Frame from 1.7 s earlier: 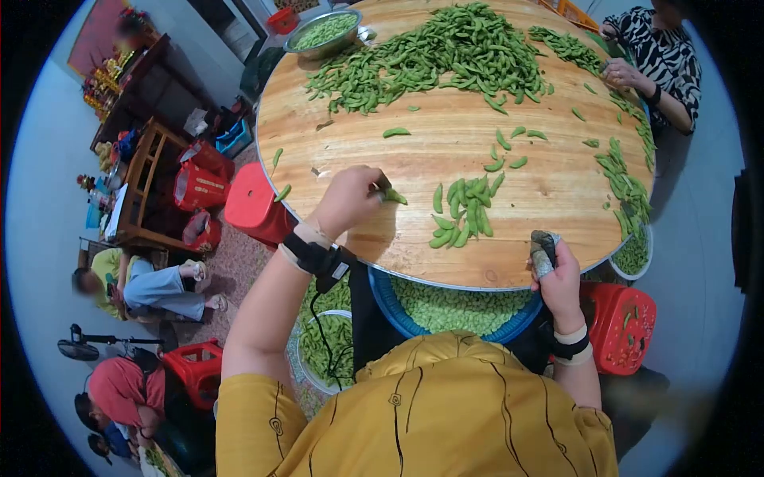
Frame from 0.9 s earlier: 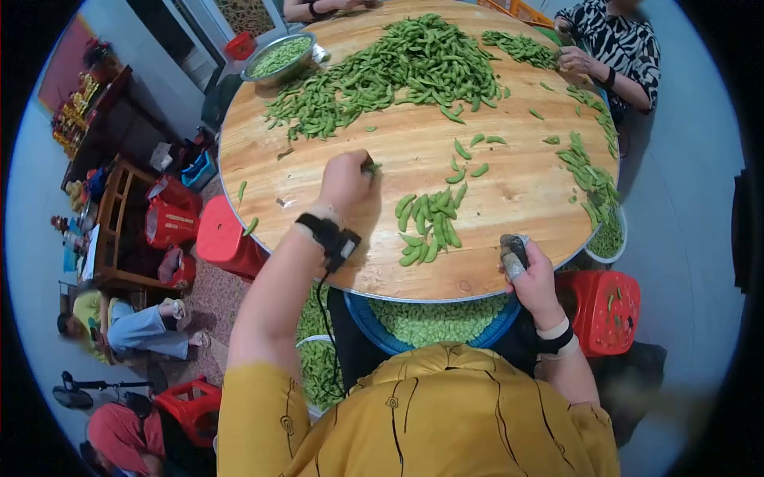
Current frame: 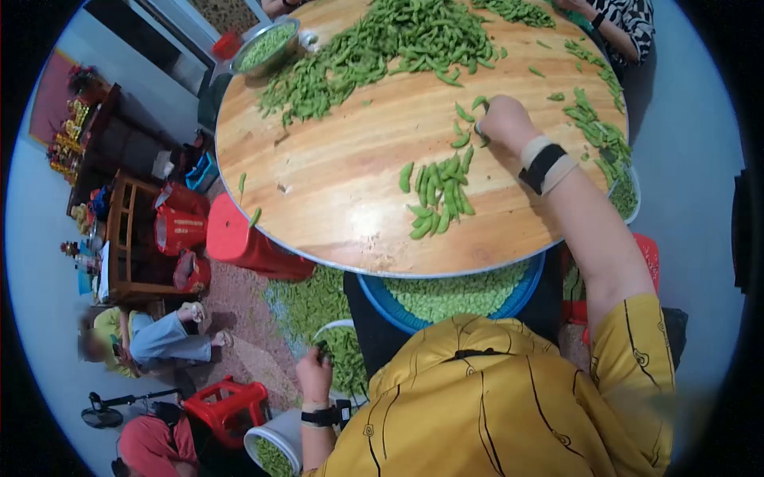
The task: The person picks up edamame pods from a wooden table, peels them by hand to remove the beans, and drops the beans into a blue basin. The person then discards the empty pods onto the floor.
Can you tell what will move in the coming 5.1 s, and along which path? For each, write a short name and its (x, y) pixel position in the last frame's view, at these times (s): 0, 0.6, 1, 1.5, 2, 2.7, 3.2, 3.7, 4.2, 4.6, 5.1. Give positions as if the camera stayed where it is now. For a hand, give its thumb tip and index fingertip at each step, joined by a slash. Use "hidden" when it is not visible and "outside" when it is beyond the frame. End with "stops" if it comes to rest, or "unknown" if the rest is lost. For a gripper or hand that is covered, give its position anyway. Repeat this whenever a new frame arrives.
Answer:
small black peeling knife: (520, 204) (494, 217) (514, 283) (514, 282) (518, 277) (511, 277) (503, 291) (493, 293) (484, 208) (519, 201) (526, 227)
green edamame pod: (483, 138) (477, 260) (486, 279) (492, 275) (501, 273) (487, 279) (471, 286) (477, 300) hidden hidden hidden
green edamame pod: (464, 202) (464, 202) (464, 202) (464, 202) (464, 202) (464, 202) (464, 202) (464, 202) (465, 201) (494, 214) (495, 219)
left hand: (324, 356)/(320, 347) (404, 306)/(407, 285) (479, 295)/(487, 285) (482, 291)/(489, 279) (494, 285)/(497, 283) (477, 287)/(485, 289) (452, 304)/(469, 295) (463, 312)/(472, 304) (371, 316)/(371, 299) (445, 249)/(451, 224) (485, 236)/(493, 233)
right hand: (482, 124)/(495, 125) (473, 235)/(473, 221) (513, 294)/(501, 274) (514, 299)/(494, 272) (518, 285)/(498, 272) (506, 293)/(493, 287) (502, 304)/(508, 292) (489, 306)/(497, 292) (485, 219)/(487, 206) (504, 217)/(503, 214) (523, 242)/(510, 225)

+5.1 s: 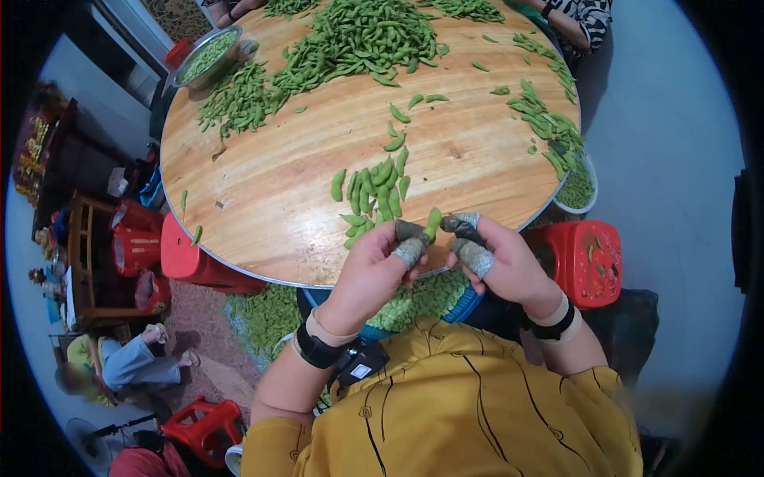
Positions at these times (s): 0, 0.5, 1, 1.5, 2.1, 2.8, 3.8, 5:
small black peeling knife: (463, 230) (467, 234) (468, 258) (466, 261) (445, 284) (430, 303) (448, 303) (466, 268)
green edamame pod: (432, 223) (440, 224) (440, 251) (438, 252) (425, 306) (413, 311) hidden hidden
green edamame pod: (338, 185) (338, 185) (338, 185) (338, 185) (338, 185) (338, 185) (336, 190) (434, 261)
left hand: (417, 243)/(427, 239) (424, 250)/(431, 236) (431, 267)/(437, 260) (435, 274)/(441, 255) (416, 314)/(422, 302) (399, 323)/(403, 317) (325, 193)/(332, 183) (415, 284)/(430, 265)
right hand: (460, 247)/(446, 229) (466, 252)/(445, 218) (464, 260)/(442, 244) (467, 274)/(445, 244) (444, 300)/(445, 281) (431, 318)/(432, 302) (440, 313)/(447, 302) (463, 283)/(439, 256)

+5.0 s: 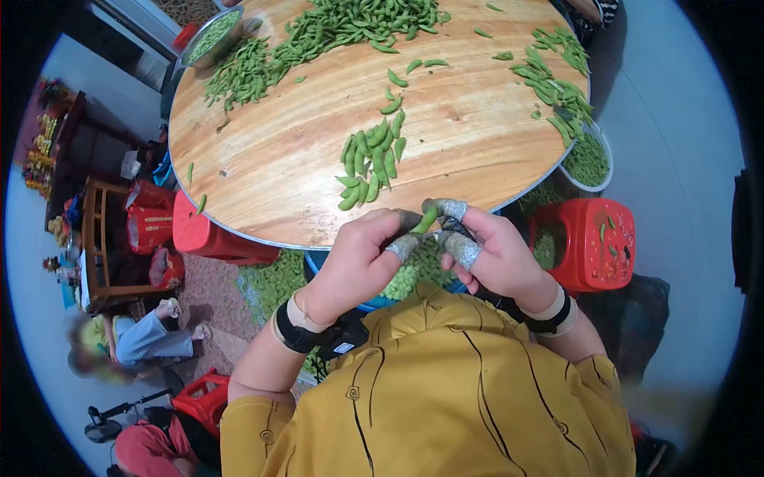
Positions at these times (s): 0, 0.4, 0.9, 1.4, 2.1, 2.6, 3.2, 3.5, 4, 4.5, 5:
small black peeling knife: (456, 228) (445, 246) (433, 254) (423, 260) (426, 255) (408, 182) (388, 122) (415, 134) (426, 158) (440, 157) (444, 154)
green edamame pod: (425, 221) (422, 246) (411, 255) (407, 279) (402, 284) hidden hidden hidden hidden hidden hidden
green edamame pod: hidden hidden hidden hidden hidden hidden (370, 150) (370, 139) (386, 166) (394, 174) (406, 161)
left hand: (403, 243)/(419, 224) (405, 272)/(424, 262) (399, 259)/(414, 260) (390, 294)/(398, 296) (394, 303)/(399, 301) (335, 306)/(325, 297) (344, 252)/(350, 231) (356, 195)/(349, 177) (375, 177)/(384, 170) (373, 166)/(387, 155) (385, 153)/(396, 146)
right hand: (452, 243)/(428, 215) (441, 255)/(415, 243) (432, 270)/(413, 260) (427, 279)/(435, 264) (405, 277)/(401, 272) (395, 199)/(405, 187) (364, 129)/(371, 126) (390, 132)/(387, 130) (402, 162)/(402, 161) (414, 172)/(418, 166) (422, 167)/(419, 164)

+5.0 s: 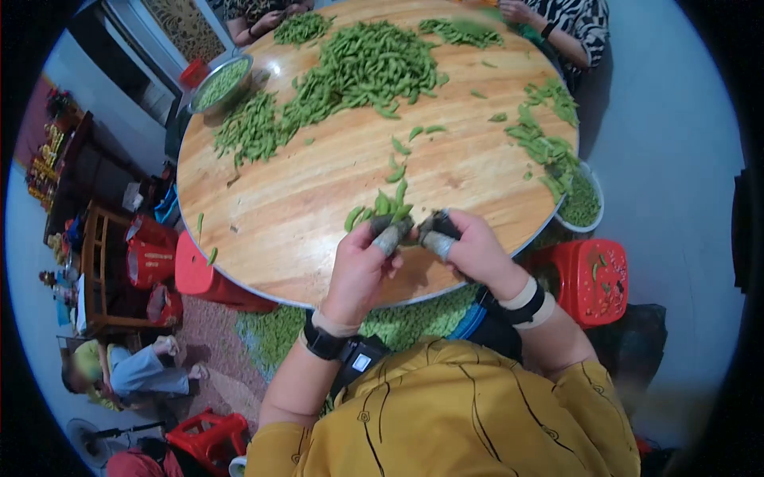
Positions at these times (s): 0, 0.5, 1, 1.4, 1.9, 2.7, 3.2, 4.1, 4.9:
small black peeling knife: (445, 227) (448, 222) (461, 205) (454, 223) (441, 285) (441, 319) (433, 312) (443, 310) (446, 306)
green edamame pod: (412, 234) (423, 235) (424, 219) (418, 243) (406, 280) (408, 309) (410, 312) (398, 309) (372, 327)
left hand: (394, 228)/(403, 220) (416, 245)/(420, 240) (342, 279)/(343, 269) (300, 316)/(292, 292) (397, 297)/(405, 290) (403, 324)/(404, 316) (399, 318)/(401, 317) (391, 327)/(406, 321) (359, 321)/(375, 328)
right hand: (426, 239)/(423, 235) (429, 232)/(426, 228) (441, 210)/(438, 206) (436, 223)/(434, 223) (440, 302)/(418, 277) (429, 313)/(410, 306) (428, 320)/(409, 311) (445, 322)/(445, 307) (444, 316)/(447, 305)

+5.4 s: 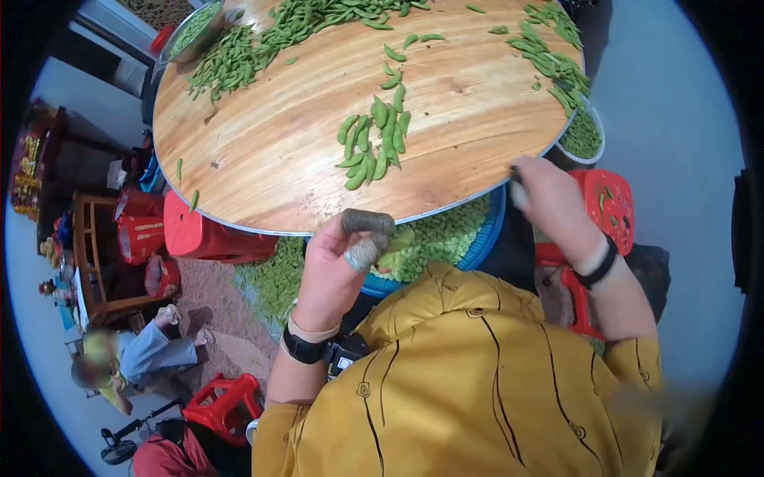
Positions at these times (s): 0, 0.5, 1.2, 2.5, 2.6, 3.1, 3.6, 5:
small black peeling knife: (516, 176) (471, 213) (464, 217) (467, 222) (466, 221) (449, 239) (439, 242) (452, 247)
green edamame pod: (399, 240) (436, 250) (434, 217) (426, 224) (428, 224) (425, 260) (420, 259) hidden
left hand: (383, 244)/(384, 224) (430, 252)/(427, 216) (425, 237)/(433, 225) (413, 238)/(427, 239) (415, 245)/(429, 241) (402, 277)/(420, 272) (408, 271)/(422, 254) (354, 193)/(349, 179)
right hand: (523, 182)/(519, 173) (452, 227)/(444, 230) (469, 240)/(440, 205) (460, 244)/(442, 235) (459, 233)/(453, 214) (446, 255)/(449, 239) (438, 261)/(445, 242) (456, 255)/(457, 246)

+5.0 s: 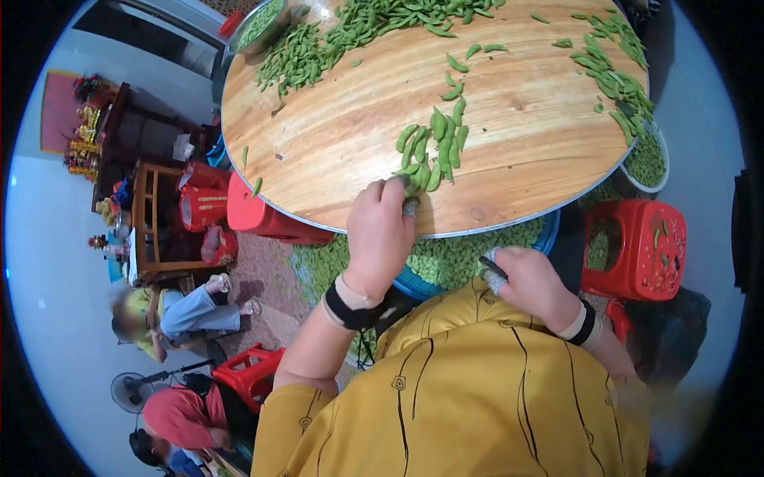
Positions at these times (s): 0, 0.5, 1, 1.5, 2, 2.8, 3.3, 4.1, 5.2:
small black peeling knife: (493, 267) (507, 235) (502, 252) (511, 236) (510, 236) (495, 240) (488, 247) (469, 266) (477, 273)
green edamame pod: (412, 185) (447, 209) (469, 223) (466, 218) (478, 229) (467, 230) (467, 257) (439, 278) hidden
left hand: (404, 203)/(400, 190) (434, 229)/(440, 215) (466, 250)/(474, 217) (461, 240)/(468, 220) (461, 241)/(465, 226) (455, 241)/(458, 227) (452, 273)/(466, 265) (418, 294)/(427, 282) (403, 186)/(401, 171)
right hand: (494, 276)/(498, 267) (498, 255)/(495, 247) (489, 228)/(474, 235) (505, 259)/(492, 223) (508, 254)/(483, 217) (499, 260)/(474, 231) (484, 266)/(488, 243) (473, 281)/(481, 268) (478, 283)/(481, 272)

